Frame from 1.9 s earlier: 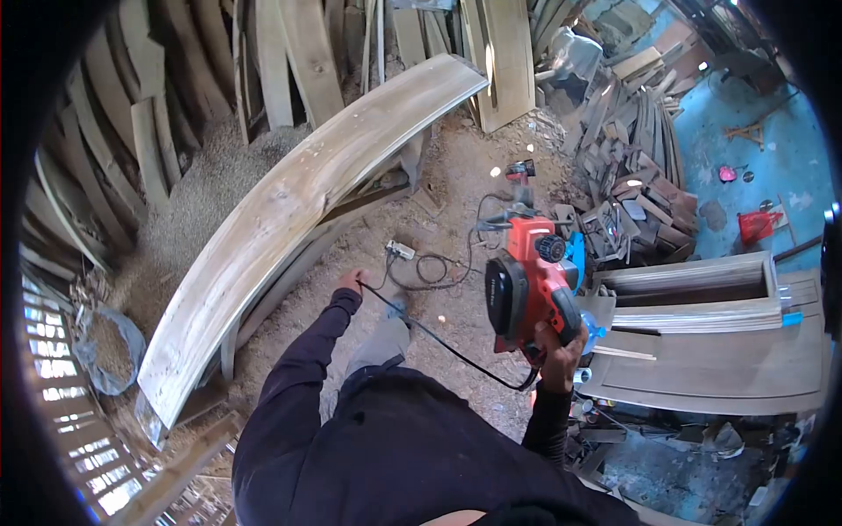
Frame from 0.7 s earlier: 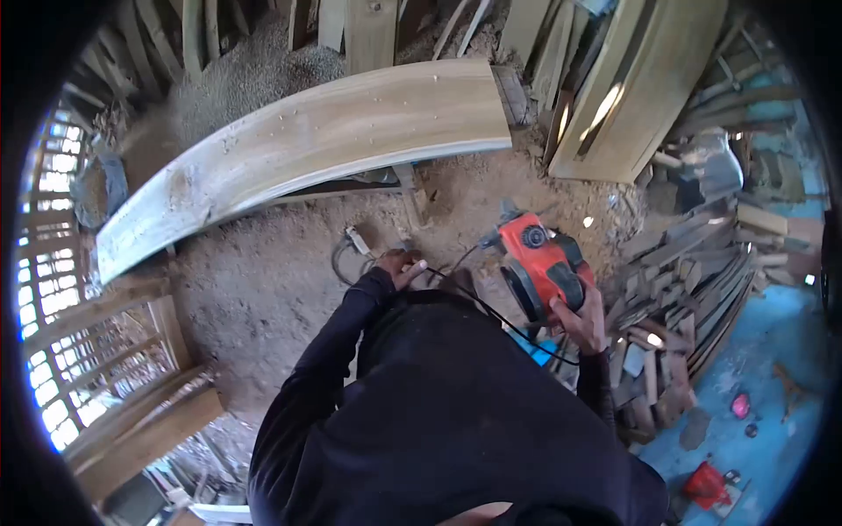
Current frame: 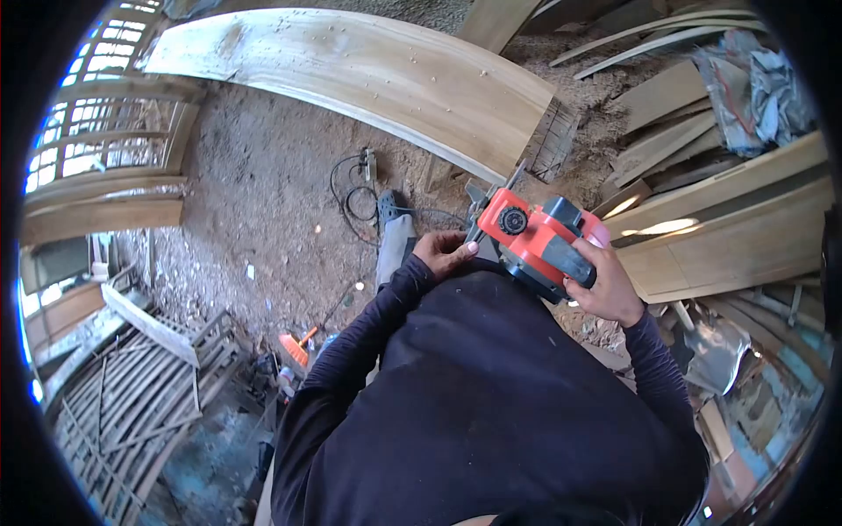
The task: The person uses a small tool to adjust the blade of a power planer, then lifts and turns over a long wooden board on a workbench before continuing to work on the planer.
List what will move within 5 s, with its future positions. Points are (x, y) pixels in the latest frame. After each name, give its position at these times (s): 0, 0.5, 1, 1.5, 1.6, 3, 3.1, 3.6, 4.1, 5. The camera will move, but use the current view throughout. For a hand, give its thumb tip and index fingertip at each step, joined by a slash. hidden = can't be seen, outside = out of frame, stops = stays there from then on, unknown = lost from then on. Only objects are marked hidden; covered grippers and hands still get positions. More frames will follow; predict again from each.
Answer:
red electric hand planer: (537, 241) (525, 209) (433, 146) (346, 100) (334, 97) (227, 73) (220, 73) (202, 71) (184, 73) (159, 78)
left hand: (474, 242)/(475, 240) (458, 217)/(460, 212) (379, 165)/(385, 163) (313, 116)/(321, 118) (304, 114)/(311, 116) (218, 90)/(224, 95) (209, 87)/(215, 91) (199, 86)/(204, 89) (182, 86)/(187, 89) (156, 91)/(161, 91)
right hand: (572, 277)/(574, 254) (560, 236)/(560, 219) (443, 153)/(443, 134) (347, 94)/(348, 87) (332, 90)/(334, 84) (215, 70)/(221, 64) (215, 68)/(219, 63) (192, 69)/(195, 65) (175, 71)/(179, 67) (150, 79)/(154, 75)

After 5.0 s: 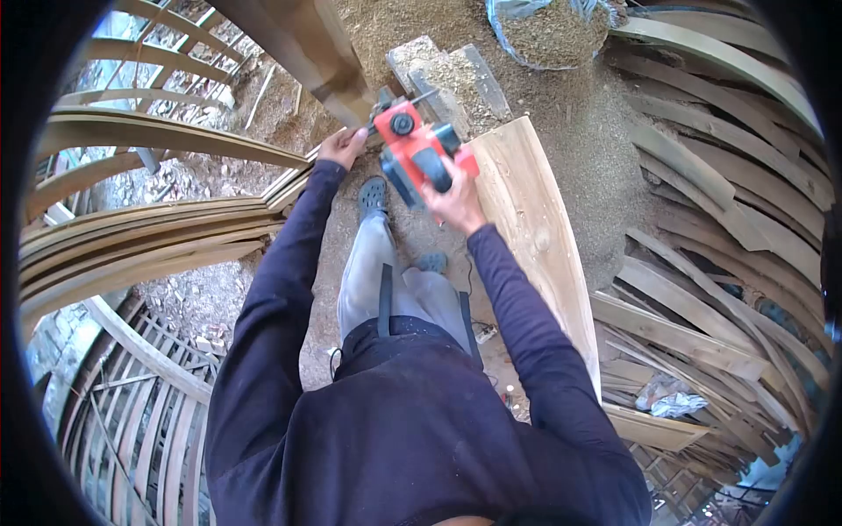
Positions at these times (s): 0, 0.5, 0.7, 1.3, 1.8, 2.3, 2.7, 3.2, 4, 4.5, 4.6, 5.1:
red electric hand planer: (418, 153) (497, 333) (518, 379) (504, 445) (500, 463) (541, 457) (539, 467) (534, 478) (563, 465) (563, 462) (562, 460) (562, 451)
left hand: (362, 127)/(365, 125) (452, 304)/(446, 293) (487, 350)/(479, 336) (483, 435)/(479, 422) (477, 454)/(474, 443) (528, 452)/(524, 443) (530, 467)/(529, 460) (526, 472)/(525, 467) (550, 458)/(548, 453) (548, 454)/(546, 449) (548, 453)/(546, 448) (547, 444)/(543, 437)
right hand: (426, 179)/(434, 163) (503, 365)/(511, 348) (519, 407)/(527, 396) (505, 457)/(516, 448) (503, 476)/(506, 473) (542, 465)/(548, 459) (539, 470)/(544, 464) (533, 487)/(539, 482) (567, 476)/(570, 473) (566, 472)/(570, 470) (565, 471)/(569, 467) (564, 462)/(567, 458)

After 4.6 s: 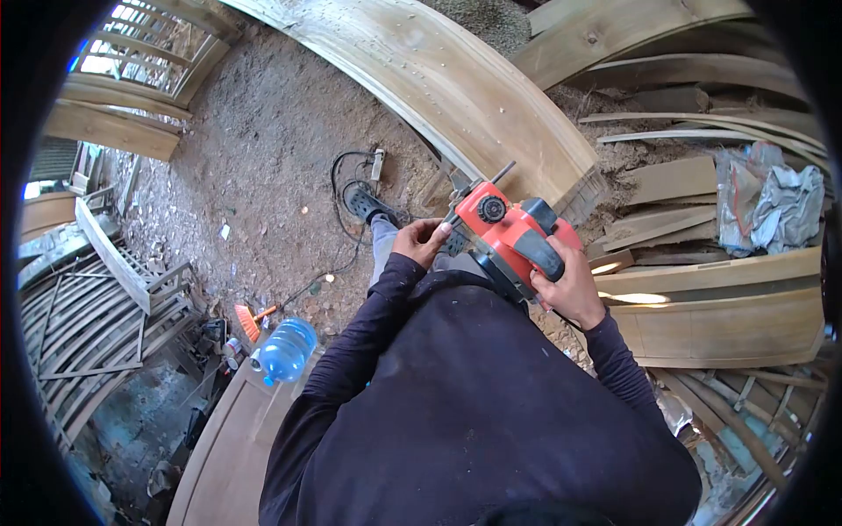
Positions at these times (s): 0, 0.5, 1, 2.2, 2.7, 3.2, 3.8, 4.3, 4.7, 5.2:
red electric hand planer: (513, 237) (450, 160) (380, 88) (284, 26) (256, 13) (236, 6) (216, 0) outside (194, 16) (194, 51)
left hand: (446, 222)/(445, 221) (389, 156)/(391, 160) (337, 90)/(343, 99) (266, 43)/(271, 48) (242, 28)/(247, 33) (224, 20)/(228, 24) (209, 14)/(212, 18) (199, 10)/(202, 14) (190, 29)/(195, 32) (191, 56)/(196, 62)
right hand: (538, 268)/(545, 248) (462, 177)/(467, 163) (391, 88)/(393, 83) (275, 18)/(281, 14) (248, 6)/(255, 1) (231, 1)/outside outside outside (183, 12)/(192, 6) (178, 55)/(193, 43)

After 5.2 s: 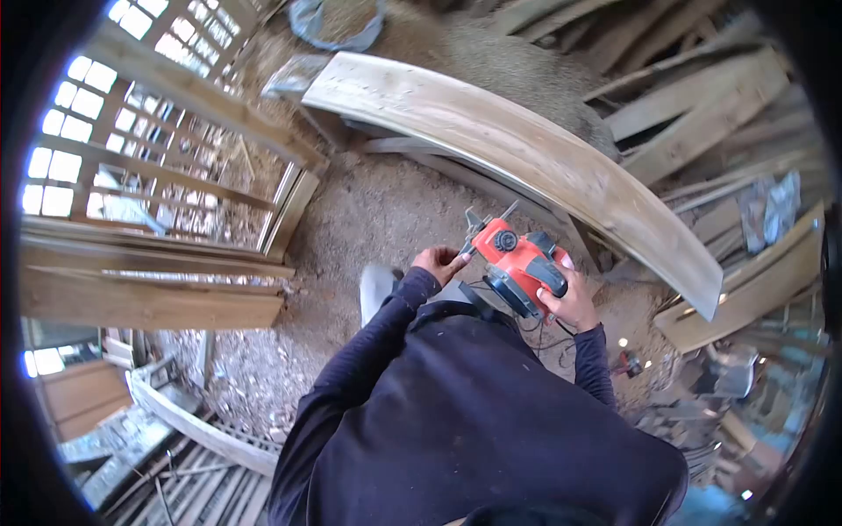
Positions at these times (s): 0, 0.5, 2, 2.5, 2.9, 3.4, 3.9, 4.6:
red electric hand planer: (520, 266) (596, 385) (714, 377) (720, 363) (718, 356) (706, 340) (683, 308) (636, 258)
left hand: (465, 255)/(457, 256) (552, 369)/(544, 363) (694, 372)/(689, 370) (697, 365)/(693, 363) (694, 359)/(687, 355) (682, 340)/(675, 338) (656, 304)/(644, 304) (596, 248)/(583, 252)
right hand: (542, 289)/(546, 264) (612, 415)/(617, 396) (724, 391)/(728, 378) (732, 373)/(733, 366) (730, 366)/(731, 360) (717, 348)/(716, 341) (697, 314)/(695, 309) (650, 261)/(647, 255)

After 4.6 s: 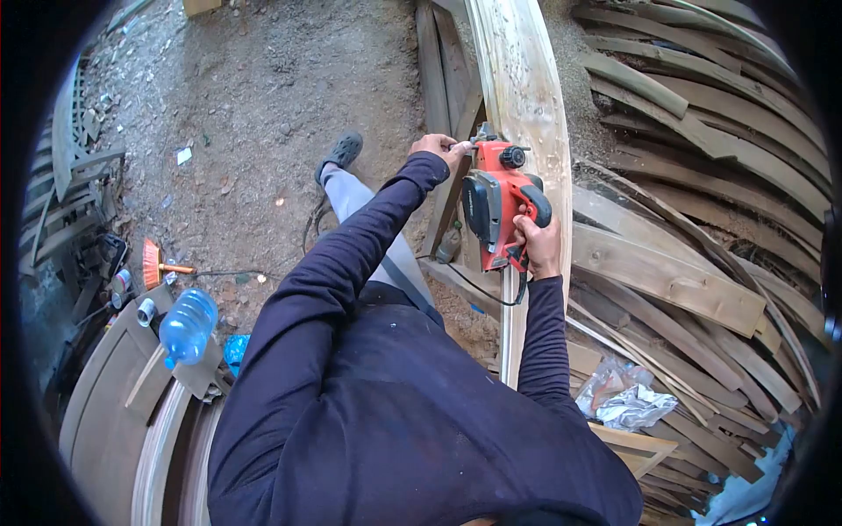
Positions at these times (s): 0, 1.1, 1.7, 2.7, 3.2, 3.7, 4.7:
red electric hand planer: (503, 201) (470, 9) outside outside outside outside (397, 348)
left hand: (471, 142)/(452, 144) outside outside outside outside outside (361, 274)/(359, 261)
right hand: (518, 214)/(521, 207) (483, 9)/(485, 6) outside outside outside outside (393, 399)/(413, 382)

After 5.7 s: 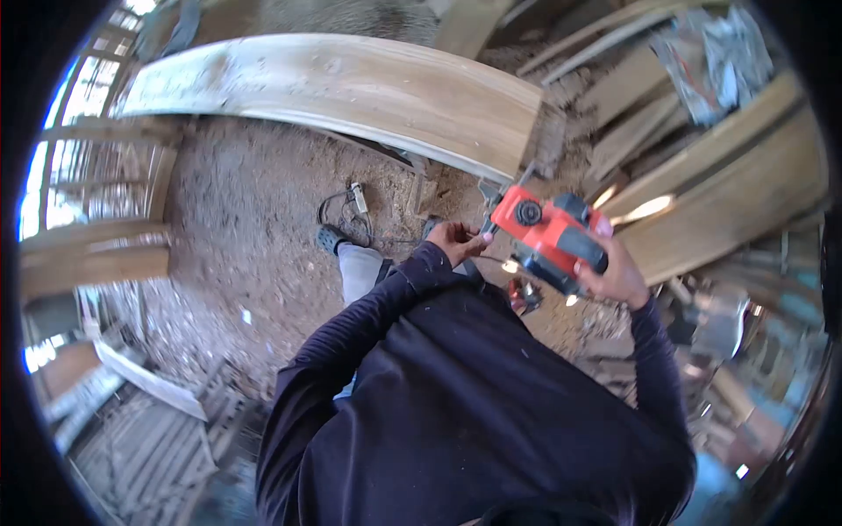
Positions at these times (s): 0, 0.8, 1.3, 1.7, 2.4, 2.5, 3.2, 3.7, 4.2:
red electric hand planer: (550, 237) (363, 279) (344, 292) (328, 295) (331, 298) (335, 299) (349, 304) (359, 294) (465, 205)
left hand: (488, 235)/(480, 237) (351, 297)/(354, 294) (347, 310)/(351, 306) (333, 314)/(338, 310) (337, 317)/(341, 314) (340, 319)/(344, 315) (346, 324)/(348, 320) (346, 313)/(344, 307) (405, 223)/(403, 217)
right hand: (580, 265)/(585, 226) (370, 297)/(365, 279) (340, 309)/(333, 296) (324, 314)/(317, 301) (323, 316)/(317, 304) (329, 315)/(322, 305) (343, 323)/(332, 308) (357, 315)/(350, 298) (493, 231)/(487, 212)

